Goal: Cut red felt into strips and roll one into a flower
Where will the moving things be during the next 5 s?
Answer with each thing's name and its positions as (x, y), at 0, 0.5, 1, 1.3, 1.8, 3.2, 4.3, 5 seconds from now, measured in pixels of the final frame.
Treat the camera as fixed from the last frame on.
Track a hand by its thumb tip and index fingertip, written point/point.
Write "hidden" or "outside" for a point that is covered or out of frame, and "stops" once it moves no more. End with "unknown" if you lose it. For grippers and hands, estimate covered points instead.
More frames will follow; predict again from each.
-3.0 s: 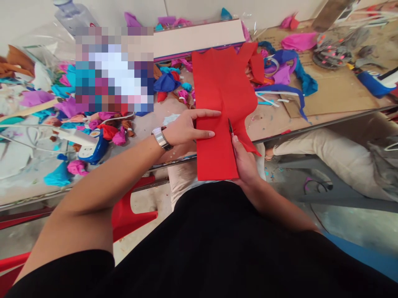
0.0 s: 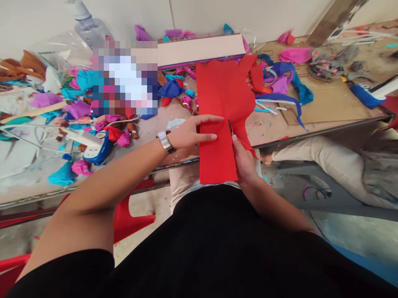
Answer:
red felt sheet: (223, 113) (220, 115) (215, 116) (214, 115) (215, 117) (219, 115) stops
pink-handled thread snips: (232, 134) (230, 148) (236, 176) (260, 174) (223, 157) (222, 147) stops
left hand: (218, 138)/(224, 121) (212, 126)/(214, 115) (208, 122)/(208, 109) (205, 125)/(203, 99) (213, 130)/(211, 94) (216, 136)/(217, 102) (216, 136)/(220, 108) (213, 136)/(218, 106)
right hand: (233, 131)/(224, 137) (232, 135)/(225, 148) (238, 169)/(226, 180) (263, 166)/(241, 176) (223, 149)/(213, 155) (222, 141)/(215, 143) (223, 143)/(216, 145) (225, 142)/(216, 144)

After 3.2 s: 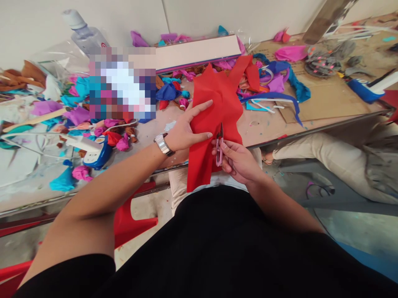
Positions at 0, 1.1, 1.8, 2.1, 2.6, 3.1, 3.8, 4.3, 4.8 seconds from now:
left hand: (214, 137)/(214, 103) (213, 137)/(217, 109) (211, 137)/(215, 107) (211, 137)/(215, 107) (212, 137)/(215, 107) (212, 135)/(215, 107) (208, 125)/(207, 105) stops

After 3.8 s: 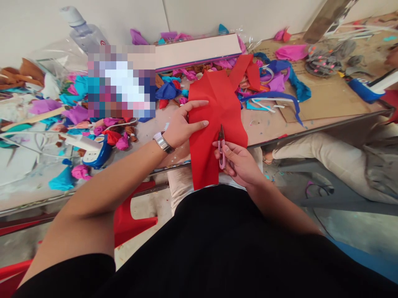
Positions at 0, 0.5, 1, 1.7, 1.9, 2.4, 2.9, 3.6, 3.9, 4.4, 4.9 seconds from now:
pink-handled thread snips: (222, 149) (222, 150) (222, 148) (222, 144) (221, 143) (223, 144) (223, 145) (225, 148) (226, 149) (228, 156) (229, 153)
left hand: (209, 124)/(208, 104) (209, 124)/(208, 104) (210, 126)/(210, 107) (209, 126)/(209, 109) (210, 127)/(210, 110) (211, 127)/(210, 112) stops
right hand: (221, 146)/(214, 147) (221, 146)/(214, 147) (221, 145)/(215, 146) (221, 142)/(215, 144) (221, 140)/(214, 142) (221, 141)/(215, 143) (222, 141)/(215, 144) (223, 145)/(215, 146) (224, 145)/(217, 146) (229, 155)/(219, 153) (228, 152)/(219, 151)

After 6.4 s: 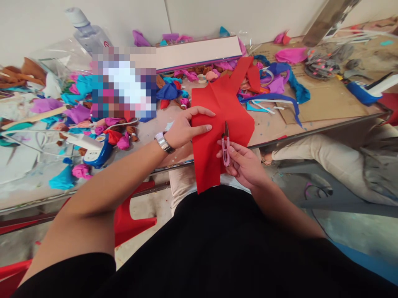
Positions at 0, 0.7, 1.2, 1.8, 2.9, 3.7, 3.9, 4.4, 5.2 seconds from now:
left hand: (214, 128)/(212, 117) (215, 130)/(213, 119) (214, 130)/(213, 116) (215, 129)/(213, 115) (211, 125)/(212, 114) (212, 124)/(212, 114) (212, 124)/(212, 114) (212, 124)/(212, 114) (211, 124)/(212, 108)

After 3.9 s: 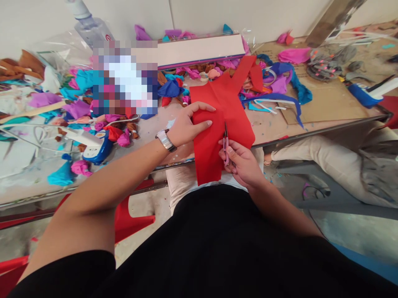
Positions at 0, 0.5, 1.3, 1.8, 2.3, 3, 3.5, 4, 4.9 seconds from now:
left hand: (214, 123)/(213, 112) (214, 123)/(214, 112) (213, 123)/(214, 107) (214, 130)/(218, 108) (216, 131)/(219, 109) (215, 131)/(219, 108) (212, 120)/(215, 108) (214, 124)/(217, 109) (215, 125)/(216, 109)
right hand: (224, 146)/(219, 144) (225, 146)/(220, 144) (226, 146)/(220, 145) (227, 143)/(221, 142) (227, 141)/(221, 140) (225, 141)/(221, 141) (225, 141)/(218, 140) (225, 137)/(219, 138) (224, 135)/(218, 137)

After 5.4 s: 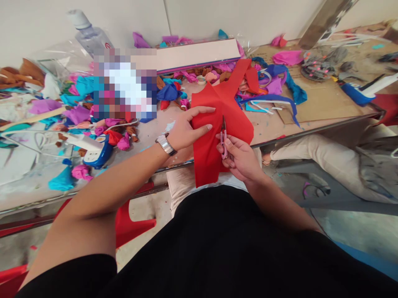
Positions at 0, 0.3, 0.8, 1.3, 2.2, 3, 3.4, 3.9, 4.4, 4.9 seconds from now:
pink-handled thread snips: (224, 138) (224, 138) (223, 141) (222, 143) (222, 142) (221, 145) (221, 144) (222, 141) (222, 141) (220, 147)
left hand: (214, 127)/(214, 111) (214, 127)/(214, 111) (210, 119)/(211, 103) (208, 122)/(208, 102) (208, 123)/(206, 96) (207, 124)/(206, 97) (207, 124)/(205, 96) (208, 124)/(206, 96) (209, 125)/(207, 96) (201, 109)/(201, 94)
right hand: (222, 137)/(217, 139) (223, 137)/(218, 137) (222, 139)/(216, 139) (221, 143)/(216, 144) (221, 142)/(216, 144) (219, 144)/(214, 146) (218, 143)/(214, 143) (221, 142)/(215, 143) (221, 140)/(215, 141) (219, 148)/(212, 146)

